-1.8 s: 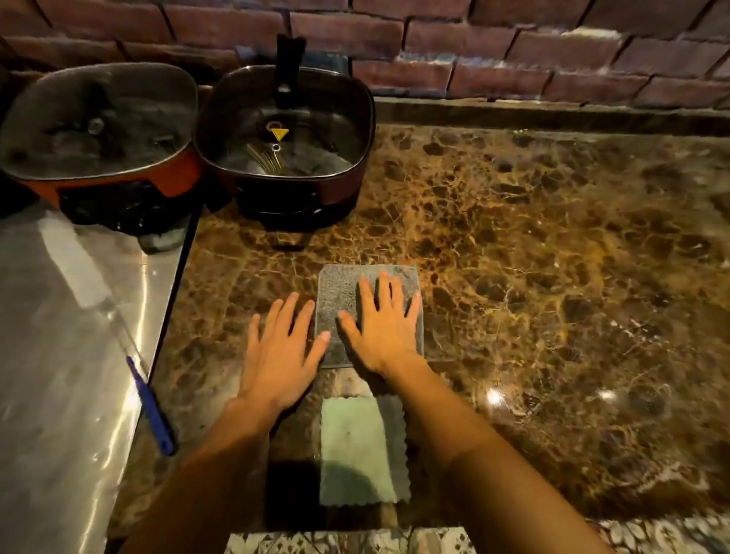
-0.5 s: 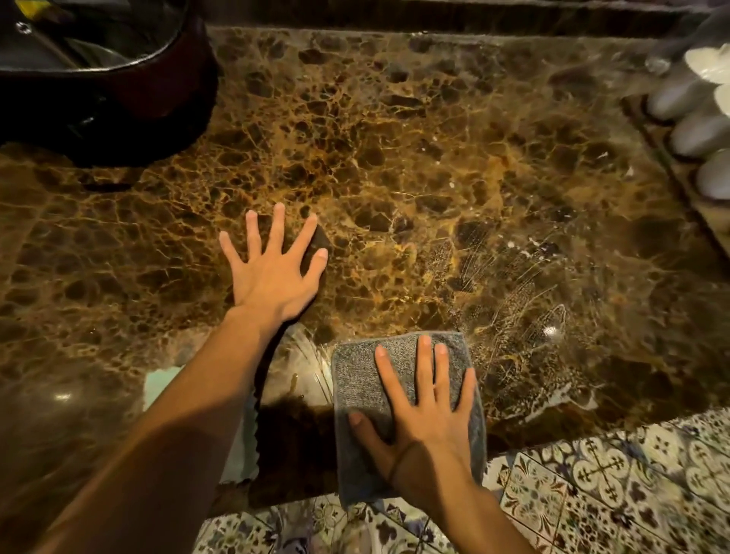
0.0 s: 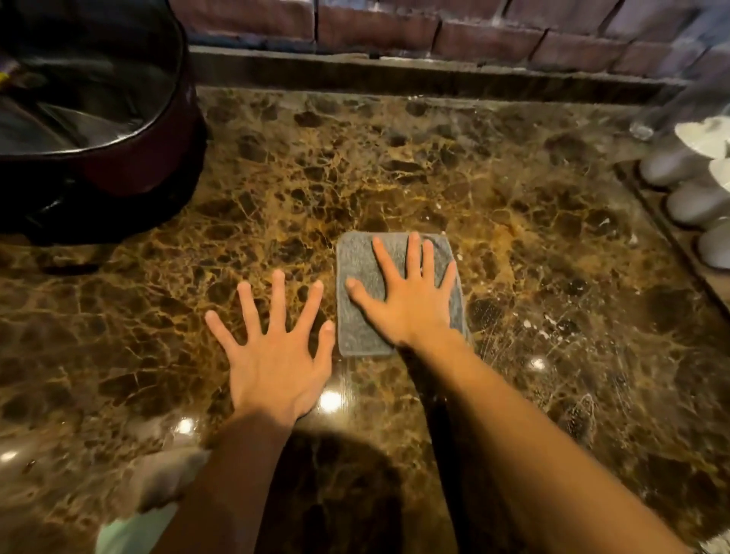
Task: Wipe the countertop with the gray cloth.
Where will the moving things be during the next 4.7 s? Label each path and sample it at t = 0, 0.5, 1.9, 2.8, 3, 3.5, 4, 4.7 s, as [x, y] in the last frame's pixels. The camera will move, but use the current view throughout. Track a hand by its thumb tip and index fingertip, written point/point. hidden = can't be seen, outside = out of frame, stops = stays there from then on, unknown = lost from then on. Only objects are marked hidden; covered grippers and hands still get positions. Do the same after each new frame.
gray cloth: [400, 292] [401, 290] [460, 395] [455, 246] [459, 277] [484, 549] [485, 247] [526, 518]
left hand: [327, 323]/[313, 279] [330, 324]/[316, 279] [361, 324]/[347, 283] stops
right hand: [352, 276]/[381, 235] [353, 284]/[380, 239] [411, 388]/[437, 328] [416, 236]/[440, 208] [418, 268]/[441, 234] [420, 553]/[454, 467] [448, 237]/[471, 211] [467, 498]/[501, 432]

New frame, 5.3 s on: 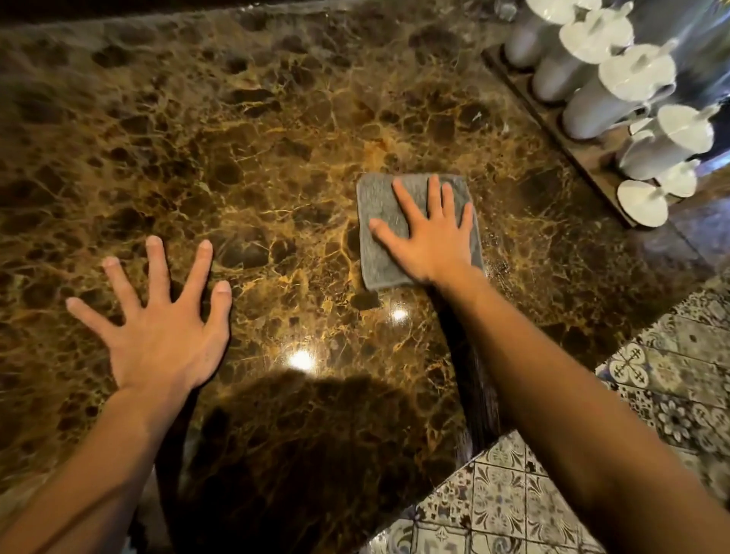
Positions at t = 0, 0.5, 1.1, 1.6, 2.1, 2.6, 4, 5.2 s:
gray cloth: [419, 230] [420, 193] [449, 411] [436, 184] [443, 242] [458, 358] [471, 387] [458, 126]
left hand: [224, 281]/[201, 243] [292, 276]/[274, 237] [349, 262]/[329, 223] [347, 261]/[331, 219] [352, 256]/[337, 213] [352, 255]/[336, 214] [358, 249]/[341, 210] [414, 211]/[401, 179]
right hand: [376, 219]/[401, 181] [380, 185]/[402, 152] [403, 411]/[427, 345] [398, 171]/[421, 142] [402, 232]/[425, 191] [406, 352]/[435, 294] [419, 382]/[447, 324] [429, 114]/[444, 87]

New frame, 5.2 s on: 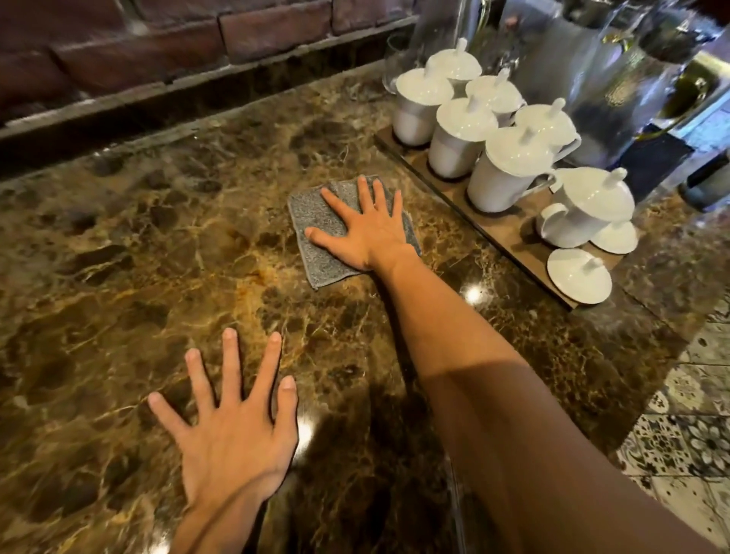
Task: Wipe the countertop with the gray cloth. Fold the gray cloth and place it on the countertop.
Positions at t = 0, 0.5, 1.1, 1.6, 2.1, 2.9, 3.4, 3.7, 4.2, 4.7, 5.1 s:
gray cloth: [350, 230] [409, 302] outside [433, 256] [486, 310] [533, 496] outside outside outside hidden hidden
left hand: [284, 377]/[268, 333] [290, 383]/[272, 337] [329, 400]/[316, 350] [331, 396]/[319, 347] [332, 395]/[320, 347] [334, 522]/[316, 444] outside outside outside unknown
right hand: [308, 230]/[327, 190] [359, 306]/[386, 256] outside/[415, 467] [399, 253]/[418, 215] [454, 312]/[460, 263] [495, 509]/[503, 423] outside outside outside unknown

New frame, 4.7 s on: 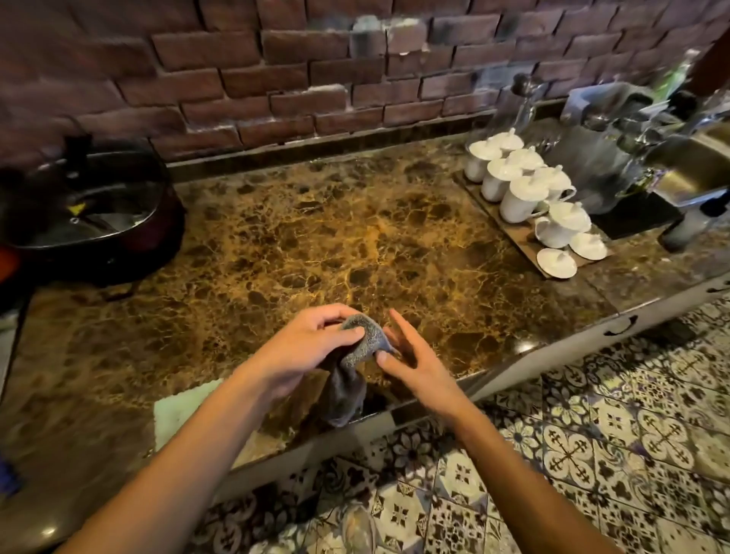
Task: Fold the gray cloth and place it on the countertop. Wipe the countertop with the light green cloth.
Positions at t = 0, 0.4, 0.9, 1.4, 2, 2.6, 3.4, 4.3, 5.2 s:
gray cloth: [349, 366] [282, 346] [181, 334] [156, 292] [188, 336] stops
light green cloth: [185, 416] [185, 416] [185, 416] [185, 416] [185, 416] [192, 420] [304, 366] [304, 259] [333, 368]
left hand: [363, 331]/[372, 328] [275, 296]/[289, 293] [112, 297]/[117, 288] [96, 302]/[95, 293] [138, 393]/[150, 383] [144, 400]/[153, 381] [249, 331]/[245, 319] [272, 292]/[264, 272] [273, 293]/[266, 274]
right hand: [375, 354]/[384, 311] [334, 339]/[321, 304] [216, 304]/[212, 302] [182, 265]/[180, 263] [219, 369]/[217, 365] [211, 399]/[220, 387] [284, 371]/[296, 350] [288, 253]/[294, 236] [319, 371]/[316, 344]

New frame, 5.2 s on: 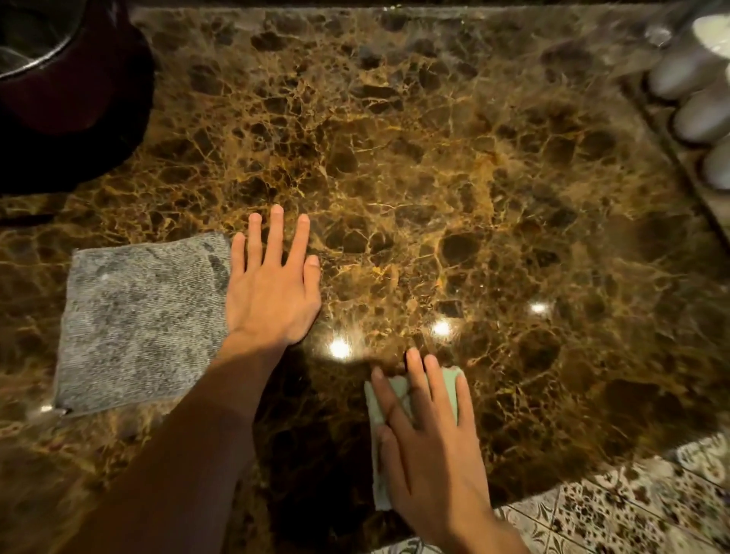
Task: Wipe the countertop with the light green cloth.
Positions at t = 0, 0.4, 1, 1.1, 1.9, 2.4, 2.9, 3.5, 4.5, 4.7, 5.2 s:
light green cloth: [419, 435] [408, 235] [427, 222] [434, 273] [461, 240] [472, 173] [474, 464] [462, 176] [508, 430] [516, 338] [525, 175]
left hand: [310, 257]/[298, 216] [309, 256]/[297, 214] [311, 257]/[299, 214] [311, 257]/[299, 215] [354, 264]/[336, 221] [354, 264]/[338, 221] [355, 262]/[338, 222] [355, 262]/[338, 222] [451, 262]/[442, 223] stops
right hand: [386, 425]/[381, 369] [383, 215]/[389, 181] [397, 206]/[402, 173] [404, 256]/[408, 218] [432, 223]/[438, 190] [444, 158]/[452, 130] [435, 446]/[435, 389] [437, 160]/[445, 134] [465, 405]/[473, 353] [478, 314]/[487, 271] [498, 158]/[506, 132]

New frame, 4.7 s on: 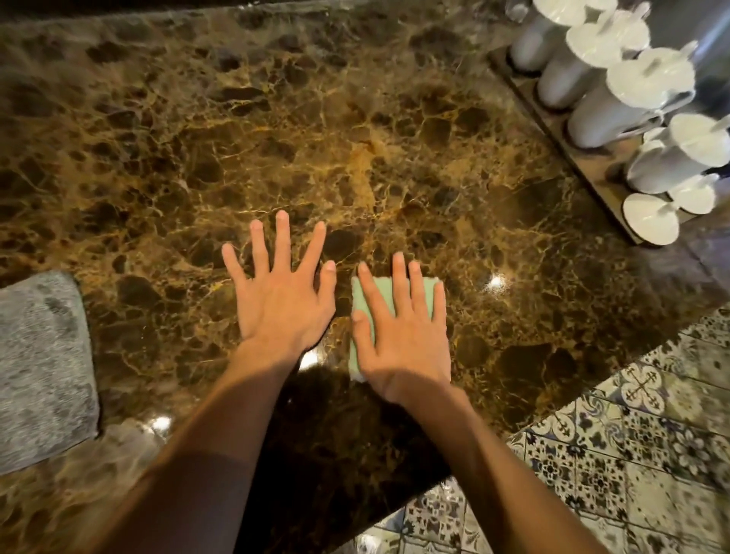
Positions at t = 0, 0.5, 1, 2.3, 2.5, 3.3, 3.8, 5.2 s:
light green cloth: [397, 327] [400, 160] [432, 357] [464, 336] [476, 383] [485, 179] [509, 380] [514, 370]
right hand: [363, 309]/[368, 263] [374, 146]/[380, 119] [396, 342]/[400, 295] [429, 324]/[433, 279] [437, 370]/[442, 322] [459, 167]/[468, 142] [472, 365]/[478, 320] [479, 354]/[484, 309]

